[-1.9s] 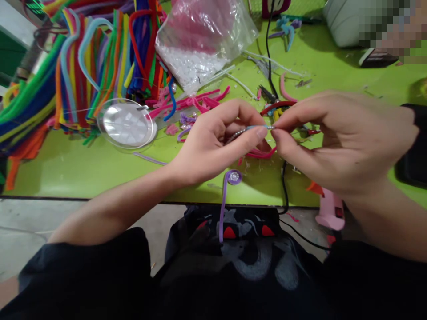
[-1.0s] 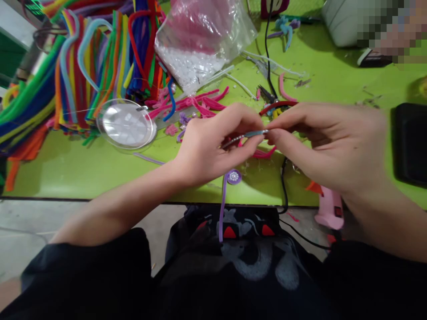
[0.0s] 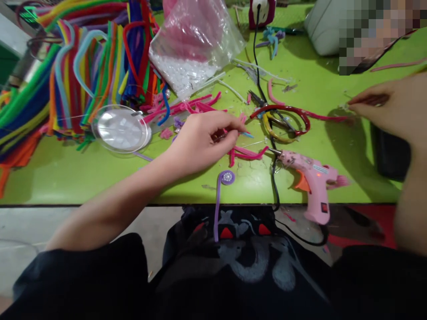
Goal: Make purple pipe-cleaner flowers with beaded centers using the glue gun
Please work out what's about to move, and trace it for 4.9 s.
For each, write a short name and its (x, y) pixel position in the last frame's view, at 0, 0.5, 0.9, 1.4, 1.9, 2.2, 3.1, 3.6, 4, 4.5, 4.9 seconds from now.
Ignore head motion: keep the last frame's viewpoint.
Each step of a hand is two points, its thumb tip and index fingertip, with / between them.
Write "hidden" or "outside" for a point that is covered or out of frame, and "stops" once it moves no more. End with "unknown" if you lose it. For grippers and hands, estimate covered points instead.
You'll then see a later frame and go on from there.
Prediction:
light blue pipe cleaner with silver beads: (230, 133) (227, 131) (234, 132) (233, 132) (233, 134) (237, 134) (242, 140) (230, 153) (226, 139) stops
dark pink pipe cleaner: (322, 117) (322, 117) (322, 117) (322, 117) (322, 117) (322, 117) (322, 117) (312, 114) (306, 111) (300, 109) (310, 117)
left hand: (234, 133)/(247, 134) (237, 132)/(239, 136) (242, 130)/(240, 132) (240, 129)/(238, 129) (241, 130)/(240, 131) (245, 132)/(240, 133) (244, 143)/(242, 147) (234, 153)/(236, 156) (225, 140)/(226, 142) (229, 143)/(229, 145) (229, 140)/(230, 142)
right hand: (349, 107)/(350, 104) (349, 108)/(353, 107) (258, 123)/(260, 118) (255, 122)/(257, 119) (255, 124)/(258, 121) (251, 126)/(253, 126) (259, 137)/(251, 141) (286, 99)/(288, 80) (300, 109)/(301, 109) (289, 115)/(290, 112) (297, 108)/(293, 109)

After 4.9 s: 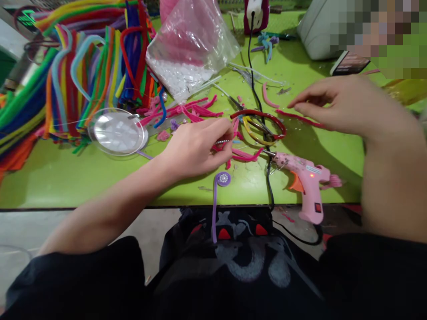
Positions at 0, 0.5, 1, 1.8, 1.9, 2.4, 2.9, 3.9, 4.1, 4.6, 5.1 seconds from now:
dark pink pipe cleaner: (304, 120) (295, 116) (295, 117) (297, 121) stops
left hand: (225, 143)/(226, 144) (226, 145)/(228, 147) (228, 143)/(230, 146) (229, 142)/(231, 144) (229, 141)/(232, 144) (235, 141)/(233, 144) (237, 147)/(234, 147) (238, 146)/(234, 148) (238, 146)/(234, 150) (235, 148)/(235, 150) (239, 149)/(236, 150)

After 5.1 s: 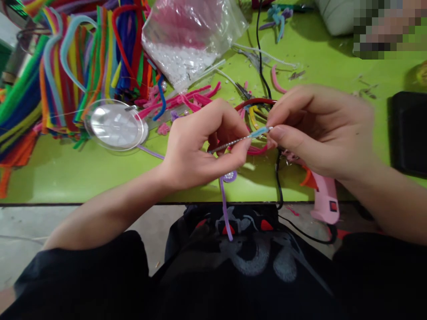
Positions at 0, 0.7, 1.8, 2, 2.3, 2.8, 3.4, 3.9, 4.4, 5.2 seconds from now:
light blue pipe cleaner with silver beads: (234, 142) (234, 145) (230, 137) (230, 137) (229, 138) (234, 144) (235, 146) (235, 146) (255, 142) (259, 150)
left hand: (246, 143)/(243, 144) (252, 143)/(245, 146) (240, 138)/(232, 141) (242, 139)/(236, 144) (242, 136)/(241, 142) (256, 143)/(251, 145) (253, 143)/(250, 150) (254, 144)/(248, 149) (265, 142)/(256, 148) (278, 168)/(261, 162)
right hand: (266, 131)/(272, 133) (258, 141)/(267, 142) (324, 103)/(336, 106) unknown

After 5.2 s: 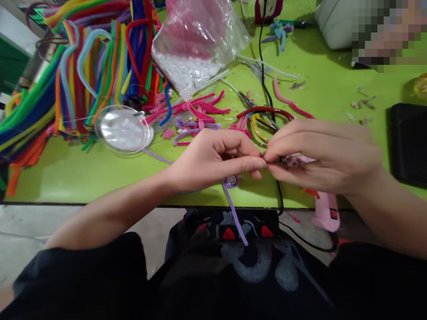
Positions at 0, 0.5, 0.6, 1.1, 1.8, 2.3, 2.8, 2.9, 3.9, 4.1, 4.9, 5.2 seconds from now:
light blue pipe cleaner with silver beads: (260, 157) (248, 156) (255, 155) (238, 153) (207, 214) (211, 214) (209, 216) (208, 217) (207, 216) (208, 215) (208, 217) (203, 212)
left hand: (278, 175)/(262, 169) (256, 157)/(252, 161) (260, 155)/(250, 162) (231, 165)/(235, 163) (221, 199)/(231, 192) (222, 200)/(233, 189) (222, 199)/(230, 188) (222, 198)/(230, 189) (220, 195)/(231, 187) (218, 194)/(231, 187) (220, 195)/(231, 189) (214, 187)/(231, 188)
right hand: (264, 157)/(268, 163) (265, 151)/(269, 159) (268, 146)/(272, 154) (283, 147)/(286, 149) (250, 176)/(258, 185) (253, 195)/(257, 200) (238, 194)/(240, 197) (239, 194)/(240, 195) (248, 185)/(244, 182) (245, 188)/(246, 180) (247, 198)/(244, 199) (252, 202)/(239, 196)

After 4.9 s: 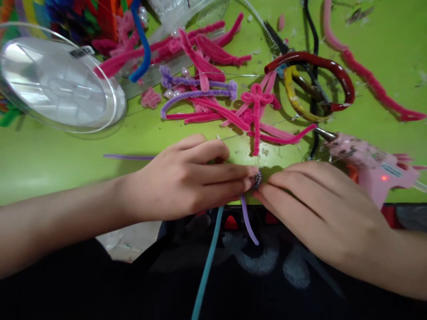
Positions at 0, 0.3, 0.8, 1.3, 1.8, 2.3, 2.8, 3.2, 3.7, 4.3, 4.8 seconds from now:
light blue pipe cleaner with silver beads: (219, 220) (211, 213) (222, 208) (222, 210) (243, 214) (251, 217) (262, 218) (279, 229) (285, 209) (300, 132) hidden
scissors with red and yellow handles: (305, 80) (305, 80) (305, 80) (305, 80) (305, 80) (305, 80) (305, 80) (305, 80) (305, 80) (303, 58) hidden
left hand: (234, 192)/(249, 184) (227, 183)/(250, 183) (237, 177)/(249, 175) (243, 183)/(256, 174) (248, 184)/(255, 177) (242, 185)/(251, 174) (249, 189)/(256, 176) (240, 190)/(254, 178) (279, 162)/(293, 133) (318, 25)/(290, 79) unknown
right hand: (270, 195)/(264, 195) (273, 198)/(254, 189) (278, 200)/(255, 187) (287, 203)/(257, 193) (280, 204)/(259, 192) (280, 208)/(258, 194) (279, 210)/(258, 195) (266, 197)/(271, 189) (304, 143)/(285, 145) (298, 78)/(319, 73) (395, 20)/(421, 17)

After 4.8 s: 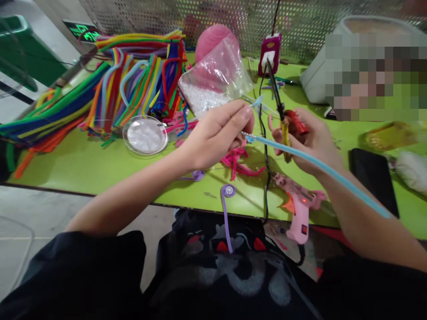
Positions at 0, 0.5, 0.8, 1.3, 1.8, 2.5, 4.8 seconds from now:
light blue pipe cleaner with silver beads: (277, 146) (287, 152) (286, 156) (285, 156) (283, 155) (263, 151) (224, 192)
scissors with red and yellow handles: (285, 123) (283, 147) (278, 145) (276, 144) (277, 148) (268, 127) (274, 138)
pink glue gun: (299, 202) (299, 202) (299, 202) (299, 202) (299, 202) (299, 202) (314, 184)
left hand: (254, 109)/(245, 134) (252, 114)/(252, 138) (256, 118)/(250, 144) (251, 119)/(249, 145) (254, 117)/(245, 144) (243, 120)/(244, 139) (238, 158)/(241, 164)
right hand: (265, 136)/(281, 134) (270, 161)/(268, 162) (253, 159)/(274, 166) (253, 151)/(271, 167) (254, 157)/(274, 171) (277, 141)/(282, 140) (307, 192)/(320, 198)

